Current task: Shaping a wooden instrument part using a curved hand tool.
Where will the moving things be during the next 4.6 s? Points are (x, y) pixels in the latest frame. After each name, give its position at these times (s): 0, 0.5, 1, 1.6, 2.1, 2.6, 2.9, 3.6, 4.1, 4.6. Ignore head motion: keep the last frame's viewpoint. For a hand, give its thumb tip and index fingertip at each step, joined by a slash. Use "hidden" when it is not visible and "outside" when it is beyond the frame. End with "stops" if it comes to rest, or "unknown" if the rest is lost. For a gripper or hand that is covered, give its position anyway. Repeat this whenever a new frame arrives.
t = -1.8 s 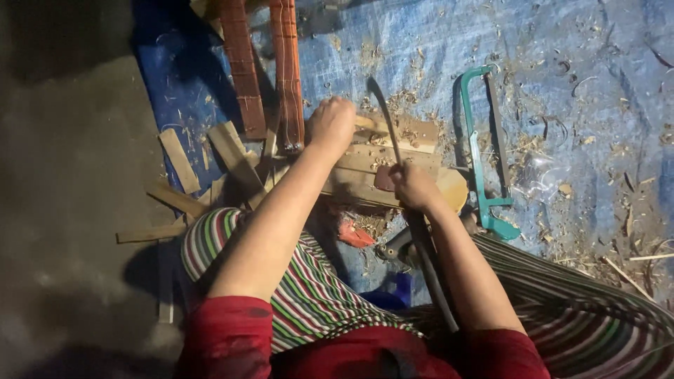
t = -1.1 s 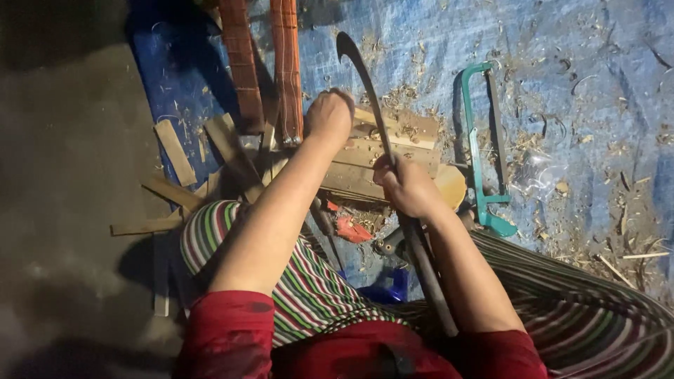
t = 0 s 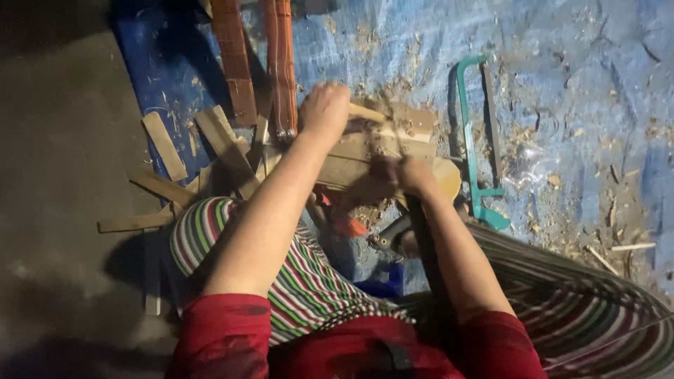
curved sickle with long handle: (406, 176) (406, 177) (413, 172) (415, 177) (422, 178) (401, 176) (394, 169) (404, 168) (405, 181) (403, 176)
pale flat wooden slat: (355, 109) (354, 113) (369, 146) (398, 176) (378, 132) (359, 111) (358, 106) (361, 107) (362, 114) (364, 113)
left hand: (341, 100)/(339, 105) (342, 100)/(341, 101) (370, 92)/(368, 81) (423, 242)/(404, 176) (386, 130)/(379, 122) (364, 118)/(356, 115) (357, 110)/(355, 109) (362, 109)/(354, 110) (362, 113)/(355, 113) (366, 113)/(361, 113)
right hand: (394, 169)/(394, 174) (391, 169)/(389, 171) (395, 155)/(389, 146) (405, 158)/(407, 152) (405, 148)/(405, 147) (389, 171)/(389, 164) (392, 167)/(391, 162) (395, 160)/(396, 149) (396, 167)/(393, 161) (398, 159)/(399, 159)

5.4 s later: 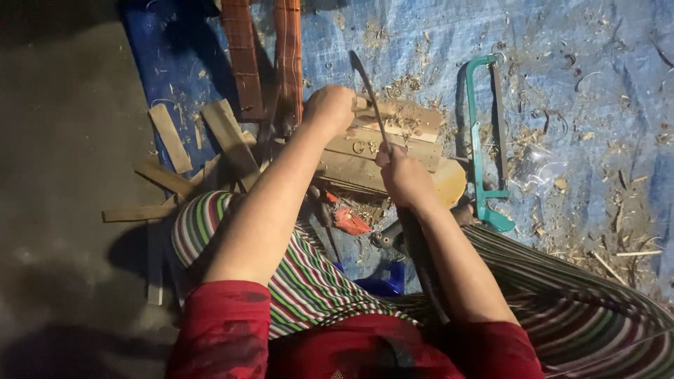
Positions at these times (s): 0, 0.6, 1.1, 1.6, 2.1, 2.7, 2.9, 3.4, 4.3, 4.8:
left hand: (347, 117)/(351, 112) (346, 118)/(349, 119) (347, 124)/(347, 120) (355, 127)/(336, 111) (352, 125)/(348, 122) (352, 124)/(338, 115) stops

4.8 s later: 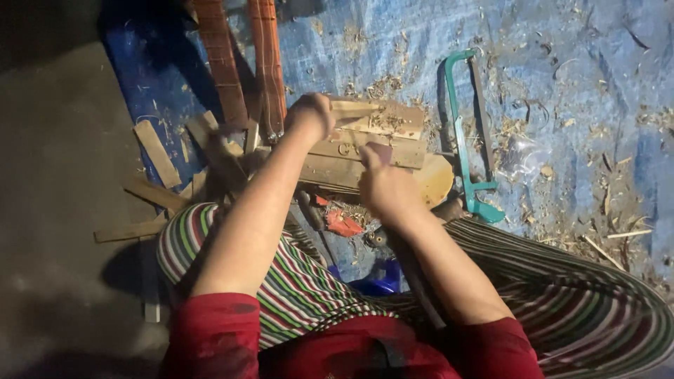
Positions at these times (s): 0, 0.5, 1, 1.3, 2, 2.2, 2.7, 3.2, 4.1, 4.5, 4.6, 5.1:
curved sickle with long handle: (375, 173) (393, 168) (401, 173) (400, 173) (389, 167) (389, 166) (395, 162) (385, 166) (397, 174) (385, 160) (385, 167) (387, 160)
pale flat wooden slat: (345, 107) (346, 108) (346, 108) (355, 107) (359, 109) (360, 108) (361, 105) (352, 108) (353, 113) (348, 99) (347, 105) (356, 101)
left hand: (334, 119)/(325, 120) (332, 119)/(326, 122) (330, 109)/(333, 109) (340, 107)/(342, 104) (346, 93)/(345, 97) (345, 95)/(347, 99) (344, 96)/(345, 99) (362, 123)/(340, 98) (354, 117)/(337, 95) (351, 108)/(333, 78) (353, 110)/(339, 93) (354, 115)/(342, 100)
right hand: (366, 180)/(364, 153) (381, 168)/(385, 164) (396, 167)/(401, 158) (394, 167)/(396, 156) (374, 166)/(380, 150) (386, 161)/(384, 155) (382, 164)/(386, 152) (379, 163)/(381, 151) (387, 168)/(393, 163) (383, 159)/(382, 150) (384, 164)/(382, 156) (377, 159)/(380, 143)

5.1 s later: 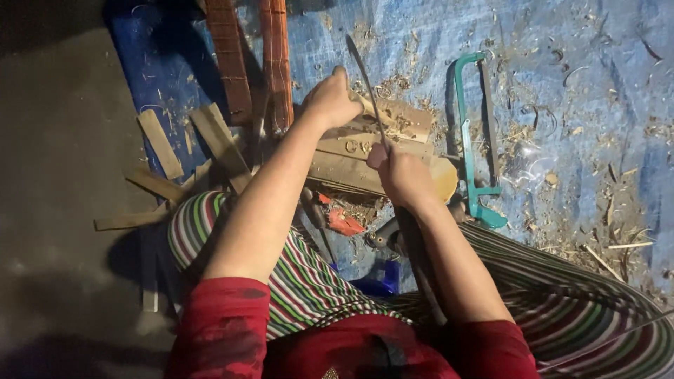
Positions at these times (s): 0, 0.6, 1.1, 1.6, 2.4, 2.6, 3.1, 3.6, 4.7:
curved sickle with long handle: (390, 163) (391, 173) (403, 176) (401, 174) (396, 169) (397, 174) (399, 177) (402, 178) (391, 182)
pale flat wooden slat: (361, 103) (354, 108) (360, 114) (360, 112) (364, 109) (366, 110) (354, 117) (330, 101) (344, 120)
left hand: (359, 118)/(347, 101) (360, 121)/(345, 97) (358, 121)/(343, 97) (369, 114)/(342, 95) (360, 121)/(344, 115) (357, 124)/(353, 117) (350, 123)/(343, 123) (340, 105)/(321, 115) (349, 125)/(342, 138)
right hand: (381, 162)/(384, 146) (382, 166)/(385, 162) (394, 168)/(395, 160) (394, 164)/(393, 157) (390, 167)/(390, 153) (389, 167)/(394, 165) (389, 172)/(390, 160) (395, 171)/(393, 162) (384, 181)/(387, 174)

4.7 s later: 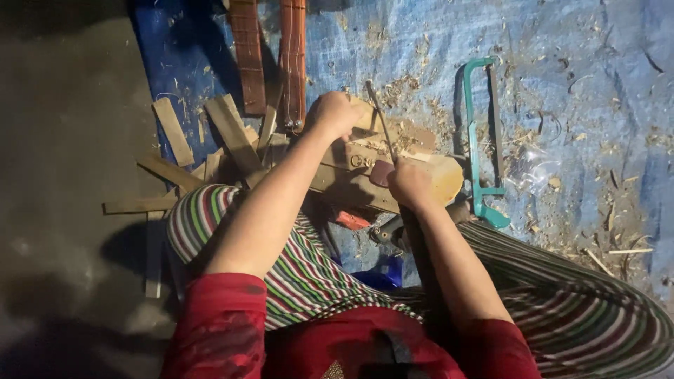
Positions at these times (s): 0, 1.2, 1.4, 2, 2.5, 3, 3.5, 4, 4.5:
curved sickle with long handle: (399, 177) (408, 179) (409, 179) (415, 178) (409, 184) (416, 179) (429, 181) (426, 182) (404, 178)
pale flat wooden slat: (358, 112) (367, 112) (369, 113) (372, 116) (368, 118) (384, 141) (418, 130) (401, 119) (364, 118)
left hand: (363, 116)/(355, 130) (364, 114)/(356, 125) (366, 117)/(358, 124) (367, 122)/(359, 123) (363, 126)/(357, 126) (390, 126)/(379, 122) (409, 207)/(405, 152) (386, 131)/(390, 121) (369, 127)/(356, 116)
right hand: (393, 175)/(396, 169) (405, 172)/(402, 164) (404, 178)/(405, 170) (404, 167)/(401, 164) (403, 173)/(394, 166) (393, 171)/(397, 159) (410, 152)/(412, 158) (408, 148)/(408, 159) (391, 174)/(397, 170)

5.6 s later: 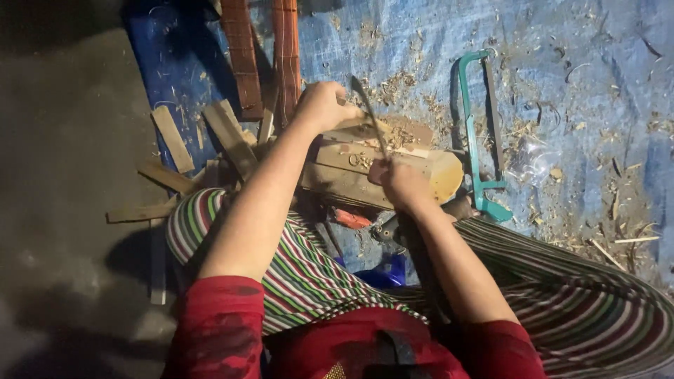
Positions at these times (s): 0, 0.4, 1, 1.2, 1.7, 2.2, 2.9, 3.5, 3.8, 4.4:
curved sickle with long handle: (391, 176) (401, 173) (385, 168) (402, 175) (403, 170) (406, 172) (379, 173) (381, 173) (390, 174) (376, 176)
left hand: (360, 116)/(347, 100) (360, 119)/(349, 108) (355, 107)/(341, 111) (361, 107)/(343, 113) (355, 110)/(335, 116) (354, 119)/(344, 120) (354, 124)/(339, 126) (352, 121)/(342, 129) (350, 120)/(343, 127) (338, 131)/(334, 132)
right hand: (383, 170)/(383, 167) (392, 170)/(392, 165) (377, 166)/(381, 162) (390, 165)/(394, 163) (398, 165)/(397, 165) (400, 163)/(403, 167) (372, 173)/(379, 165) (377, 168)/(382, 168) (384, 164)/(390, 166) (373, 173)/(377, 174)

